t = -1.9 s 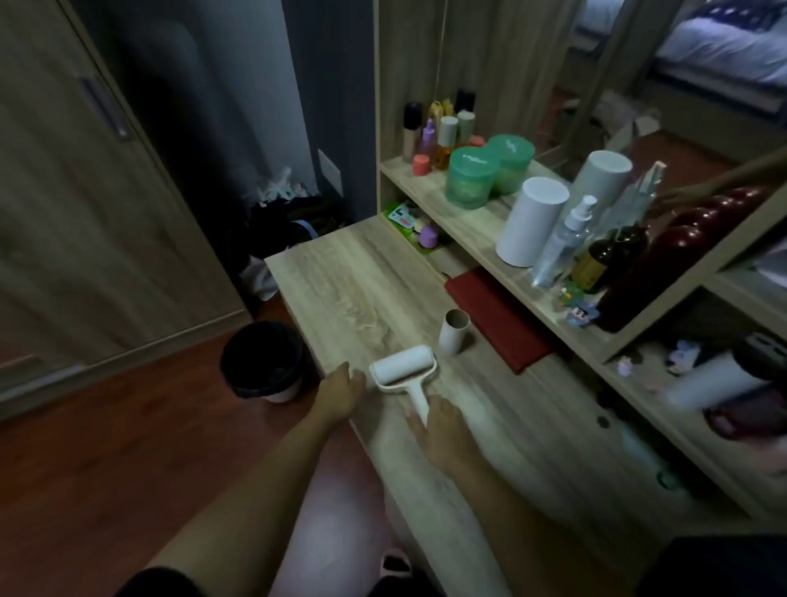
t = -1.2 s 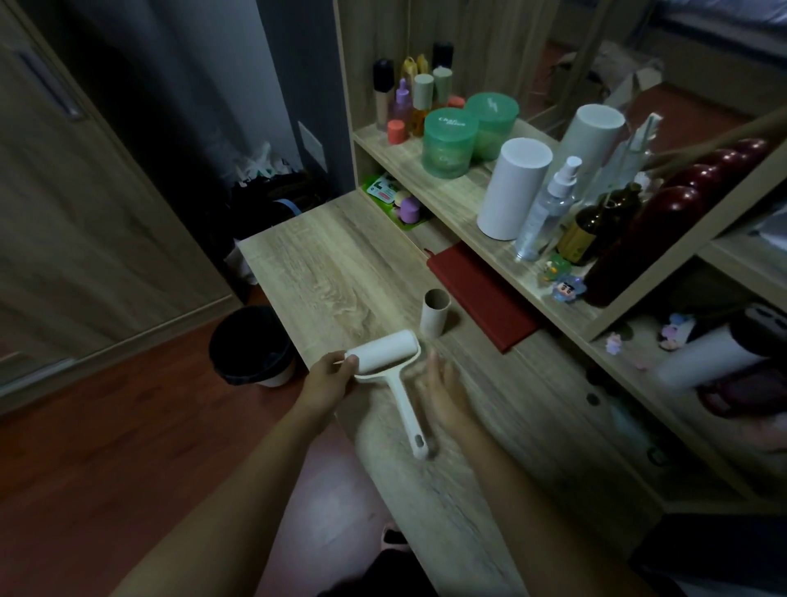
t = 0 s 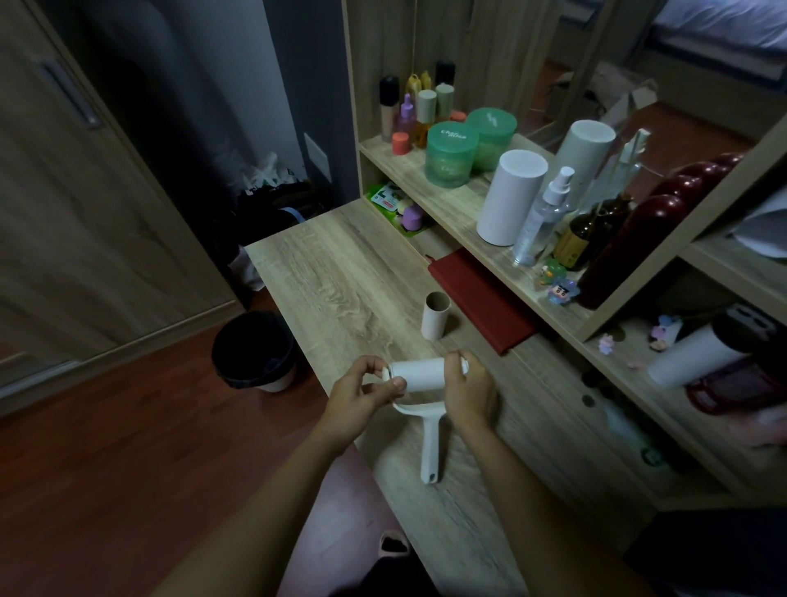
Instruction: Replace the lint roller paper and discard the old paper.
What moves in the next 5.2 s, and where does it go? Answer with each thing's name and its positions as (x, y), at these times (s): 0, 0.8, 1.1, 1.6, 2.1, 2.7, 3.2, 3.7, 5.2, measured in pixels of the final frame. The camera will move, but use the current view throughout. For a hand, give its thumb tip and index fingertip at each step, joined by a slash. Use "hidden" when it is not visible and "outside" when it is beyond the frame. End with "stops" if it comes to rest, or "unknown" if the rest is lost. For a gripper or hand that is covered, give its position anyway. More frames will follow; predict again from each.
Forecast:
white lint roller handle: (432, 415) (431, 416) (420, 424) (419, 423) (429, 412) (435, 409) (442, 409) (450, 423) (449, 430)
white lint paper roll: (424, 374) (423, 375) (423, 379) (424, 372) (411, 367) (410, 368) (416, 368) (388, 369) (370, 370)
round white end cap: hidden hidden hidden hidden (447, 358) (440, 355) (447, 355) (458, 371) (425, 370)
left hand: (402, 382)/(389, 375) (398, 376)/(387, 353) (398, 373)/(391, 349) (402, 361)/(394, 341) (389, 367)/(379, 345) (386, 373)/(374, 362) (391, 371)/(379, 358) (368, 374)/(355, 366) (348, 372)/(338, 359)
right hand: (452, 353)/(445, 366) (453, 353)/(446, 365) (454, 361)/(444, 372) (456, 365)/(445, 370) (446, 348)/(438, 344) (446, 353)/(431, 347) (450, 354)/(438, 352) (462, 370)/(453, 371) (427, 360)/(430, 353)

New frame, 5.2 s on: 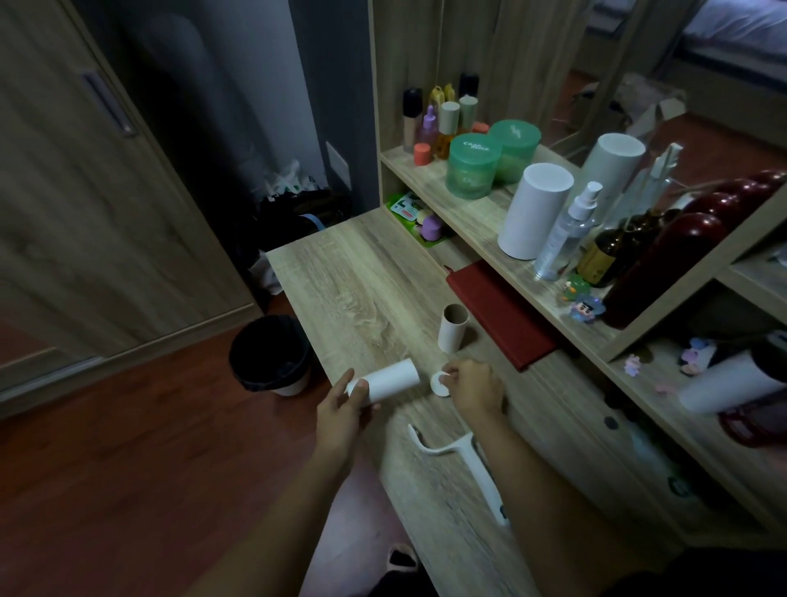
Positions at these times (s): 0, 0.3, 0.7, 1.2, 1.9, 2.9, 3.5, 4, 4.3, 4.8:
white lint paper roll: (385, 382) (381, 379) (415, 380) (427, 367) (443, 334) (262, 341) (291, 364) (281, 374) stops
round white end cap: hidden hidden hidden (384, 363) (408, 394) hidden hidden hidden hidden (341, 374)
left hand: (363, 383)/(353, 369) (358, 381)/(349, 367) (383, 382)/(388, 362) (391, 362)/(387, 353) (411, 407)/(403, 380) (181, 327)/(178, 329) (236, 351)/(227, 354) (230, 347)/(221, 350) (199, 311)/(203, 320) (183, 282)/(195, 291)
right hand: (443, 373)/(446, 365) (444, 362)/(448, 363) (457, 349)/(439, 359) (452, 350)/(452, 353) (475, 321)/(468, 326) (234, 316)/(238, 322) (275, 349)/(280, 353) (261, 343)/(275, 340) (233, 309)/(251, 306) (213, 290)/(233, 284)

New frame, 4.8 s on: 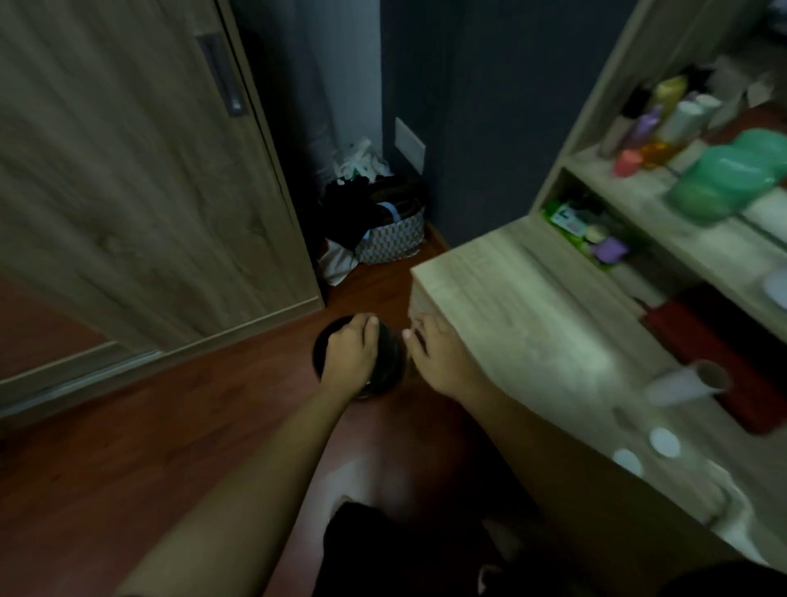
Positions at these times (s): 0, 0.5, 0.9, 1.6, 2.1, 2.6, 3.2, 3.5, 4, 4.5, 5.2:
white lint paper roll: (686, 384) (686, 384) (685, 379) (690, 392) (680, 389) (706, 401) (689, 391) (674, 362) (666, 365) (645, 390) (658, 407)
round white end cap: (665, 442) (665, 442) (665, 442) (665, 442) (665, 442) (665, 442) (665, 442) (665, 442) (669, 436) (736, 420) (740, 425)
round white end cap: (627, 463) hidden hidden (751, 415) (776, 423) (780, 427) hidden hidden hidden hidden hidden
left hand: (376, 320)/(378, 328) (590, 437)/(575, 425) (652, 477)/(639, 449) (706, 404)/(684, 386) (715, 413)/(700, 387) (727, 418)/(698, 389) (695, 390)/(673, 374) (669, 356)/(647, 341) (653, 357)/(650, 346) (640, 380)/(619, 370) (646, 401)/(631, 389)
right hand: (411, 331)/(420, 319) (700, 427)/(679, 396) (692, 392)/(692, 351) (755, 388)/(726, 381) (750, 388)/(716, 380) (765, 397)/(728, 389) (751, 396)/(714, 387) (725, 410)/(707, 387) (676, 434)/(663, 427) (721, 412)/(719, 397) (736, 431)/(728, 396)

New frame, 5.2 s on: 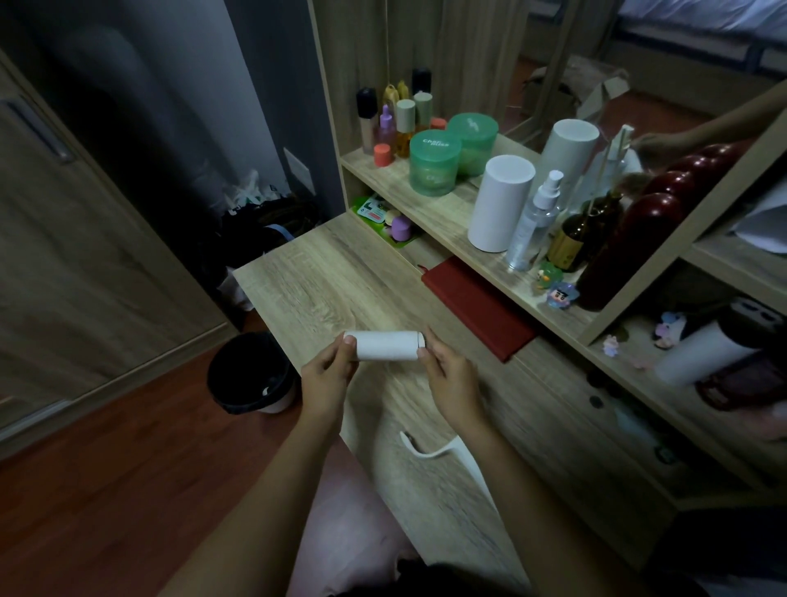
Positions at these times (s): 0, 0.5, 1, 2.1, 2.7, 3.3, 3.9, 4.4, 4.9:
white lint roller handle: (456, 446) (456, 446) (456, 446) (457, 444) (443, 391) (438, 392) (422, 390) stops
white lint paper roll: (384, 346) (380, 356) (382, 353) (391, 355) (382, 378) (393, 381) (381, 358) (379, 365) (379, 369)
round white end cap: (422, 345) (415, 354) (413, 349) (405, 354) (403, 402) hidden hidden hidden hidden
left hand: (348, 339)/(351, 334) (347, 347)/(356, 349) (352, 348)/(358, 349) (377, 343)/(379, 351) (381, 356)/(366, 351) (399, 362)/(386, 343) (406, 364)/(382, 327) (399, 370)/(381, 332) (400, 369)/(376, 336)
right hand: (421, 351)/(424, 325) (406, 366)/(409, 340) (411, 357)/(413, 335) (454, 410)/(481, 418) (435, 340)/(438, 353) (424, 343)/(427, 353) (424, 335)/(423, 346) (423, 335)/(420, 343) (419, 333)/(417, 343)

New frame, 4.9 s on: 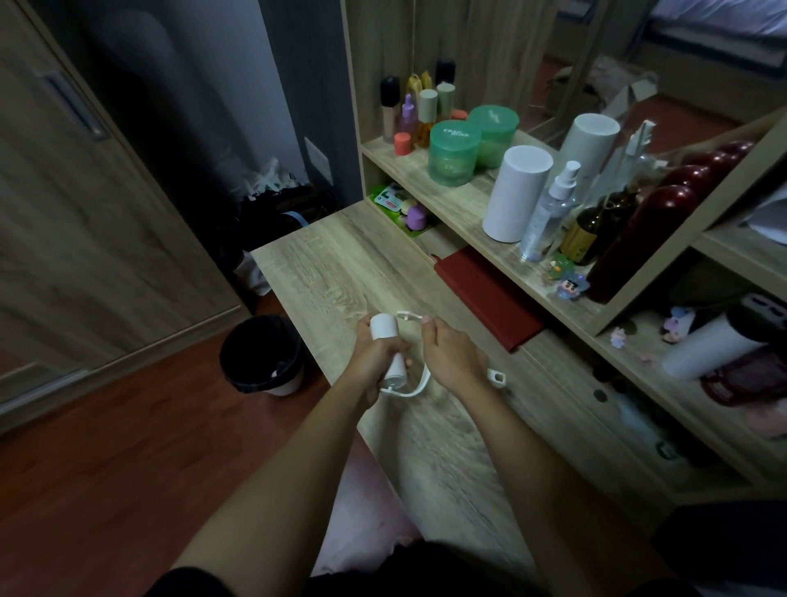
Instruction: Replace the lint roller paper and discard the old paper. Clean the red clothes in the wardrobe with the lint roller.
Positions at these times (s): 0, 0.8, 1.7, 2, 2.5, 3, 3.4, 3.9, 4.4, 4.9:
white lint roller handle: (428, 368) (422, 372) (422, 355) (417, 354) (413, 371) (419, 367) (414, 364) (348, 351) (149, 275) (89, 184)
white lint paper roll: (389, 348) (390, 340) (391, 334) (386, 339) (389, 351) (391, 345) (386, 342) (334, 334) (165, 260) (121, 177)
left hand: (409, 349)/(387, 317) (410, 356)/(391, 314) (404, 353)/(387, 301) (400, 359)/(378, 327) (413, 353)/(385, 325) (409, 362)/(383, 317) (346, 340)/(337, 313) (298, 379)/(308, 337) (83, 305)/(78, 263) (35, 200)/(29, 176)
right hand: (429, 315)/(426, 326) (428, 316)/(427, 324) (427, 313)/(415, 334) (417, 346)/(421, 354) (415, 359)/(420, 365) (421, 357)/(421, 374) (420, 347)/(415, 372) (358, 336)/(360, 359) (165, 285)/(190, 281) (117, 200)/(136, 204)

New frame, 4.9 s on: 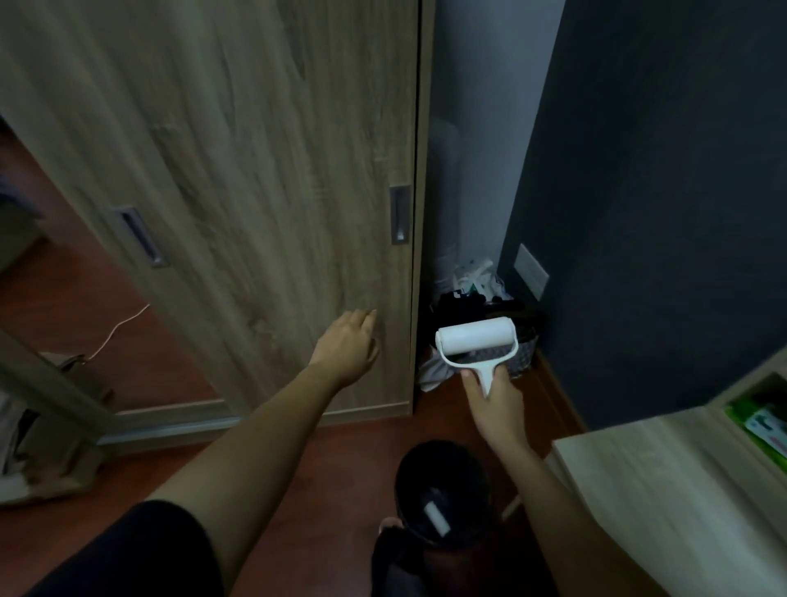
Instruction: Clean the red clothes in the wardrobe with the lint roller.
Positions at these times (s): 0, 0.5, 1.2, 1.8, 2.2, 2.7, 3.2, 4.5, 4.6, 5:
white lint roller handle: (484, 368) (469, 248) (409, 225) (293, 214) (245, 203) (226, 192) (251, 177) (134, 91) (129, 130) (149, 26)
white lint paper roll: (476, 336) (464, 224) (403, 199) (288, 188) (238, 176) (216, 164) (246, 149) (100, 68) (91, 113) outside
wooden sliding wardrobe door: (258, 209) (279, 182) (244, 181) (112, 173) (27, 170) outside outside stops
red polo shirt: hidden hidden hidden (245, 129) (245, 129) (245, 129) (245, 129) (190, 128) (185, 123) (160, 124)
left hand: (375, 333)/(373, 301) (400, 226)/(407, 219) (337, 244)/(329, 245) (226, 243)/(229, 242) (173, 245)/(181, 242) (130, 249)/(145, 243) (155, 163)/(160, 164) (3, 5)/(7, 41) stops
right hand: (468, 365)/(478, 370) (455, 249)/(465, 256) (392, 225)/(403, 230) (276, 217)/(288, 226) (229, 205)/(244, 209) (210, 195)/(227, 199) (237, 178)/(253, 184) (133, 96)/(139, 108) (126, 141)/(133, 151) (144, 47)/(153, 62)

